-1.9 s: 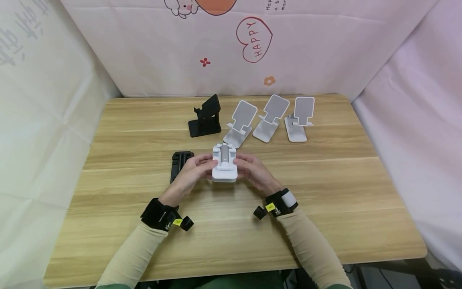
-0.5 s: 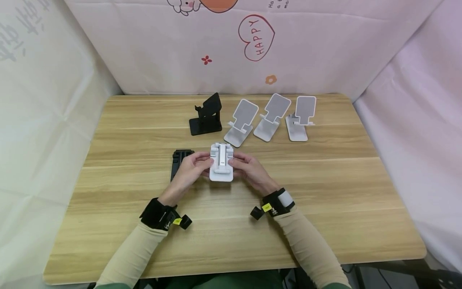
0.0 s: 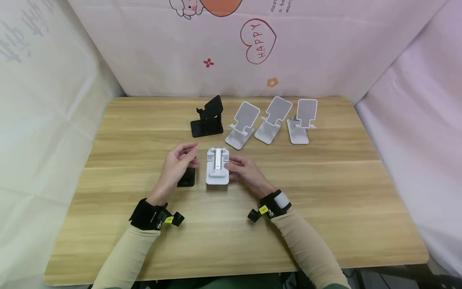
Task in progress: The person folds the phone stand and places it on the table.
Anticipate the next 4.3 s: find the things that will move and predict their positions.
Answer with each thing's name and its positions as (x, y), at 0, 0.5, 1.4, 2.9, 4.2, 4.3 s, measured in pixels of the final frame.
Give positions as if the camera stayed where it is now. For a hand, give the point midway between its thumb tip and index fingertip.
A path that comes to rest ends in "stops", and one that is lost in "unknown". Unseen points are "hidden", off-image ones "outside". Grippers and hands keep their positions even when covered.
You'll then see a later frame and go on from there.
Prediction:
left hand: (202, 146) (199, 146) (201, 148) (207, 153) stops
right hand: (229, 162) (223, 162) (222, 163) (229, 134) (217, 109) (216, 109)

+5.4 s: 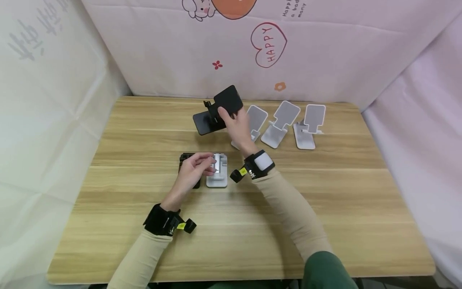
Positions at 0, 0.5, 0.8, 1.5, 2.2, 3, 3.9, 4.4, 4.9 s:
black folding phone stand: (218, 112) (230, 123) (233, 139) (236, 160) (239, 162) (241, 163) stops
left hand: (217, 156) (209, 147) (212, 146) (227, 162) (232, 164) (235, 166) (237, 164) stops
right hand: (228, 104) (240, 114) (242, 132) (245, 153) (241, 155) (245, 155) (244, 150) stops

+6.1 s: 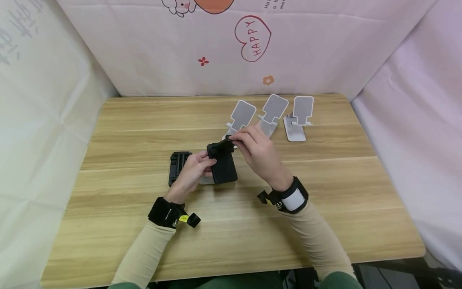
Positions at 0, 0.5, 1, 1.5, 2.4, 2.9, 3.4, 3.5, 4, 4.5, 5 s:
black folding phone stand: (223, 161) (218, 157) (215, 155) (214, 154) (217, 154) (219, 157) (220, 155) (220, 156) (220, 155) (220, 156) (235, 165)
left hand: (221, 155) (216, 153) (213, 150) (211, 150) (212, 148) (214, 151) (216, 148) (217, 149) (216, 148) (217, 150) (209, 145)
right hand: (236, 139) (227, 157) (223, 163) (220, 167) (235, 144) (233, 149) (234, 148) (235, 149) (233, 149) (234, 150) (247, 159)

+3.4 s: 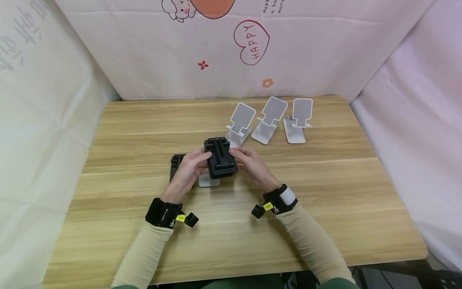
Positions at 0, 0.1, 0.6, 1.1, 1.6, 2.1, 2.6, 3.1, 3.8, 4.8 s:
black folding phone stand: (220, 157) (220, 158) (216, 154) (217, 154) (233, 163) (232, 164) (231, 165) (232, 166) stops
right hand: (234, 150) (235, 151) (233, 151) (234, 152) (246, 160) (246, 163) (246, 163) (248, 165) (254, 132) (244, 118)

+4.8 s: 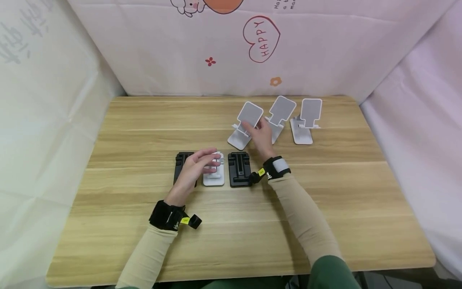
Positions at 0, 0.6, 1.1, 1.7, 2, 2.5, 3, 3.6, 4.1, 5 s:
white folding phone stand: (245, 125) (245, 126) (244, 124) (243, 139) (242, 146) (241, 149) (242, 148) (243, 149) stops
left hand: (219, 152) (220, 152) (221, 151) (227, 150) (229, 153) (234, 158) stops
right hand: (251, 117) (253, 114) (255, 109) (252, 121) (250, 127) (249, 131) (246, 137) (248, 139) (249, 138) (251, 136)

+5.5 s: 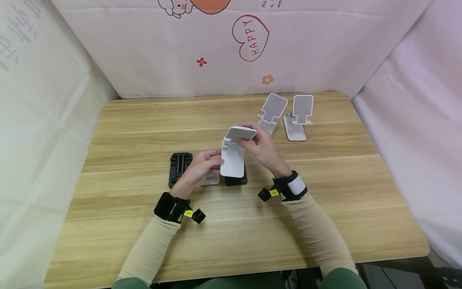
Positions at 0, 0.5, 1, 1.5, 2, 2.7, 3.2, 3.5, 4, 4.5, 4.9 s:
white folding phone stand: (235, 151) (230, 149) (229, 151) (230, 155) (226, 154) (227, 153) stops
left hand: (230, 156) (226, 154) (226, 155) (227, 157) (223, 154) (223, 151) (221, 151) (219, 149) (219, 147) (223, 146) (224, 148)
right hand: (242, 134) (244, 128) (246, 131) (244, 137) (237, 150) (232, 163) (234, 159) (241, 147) stops

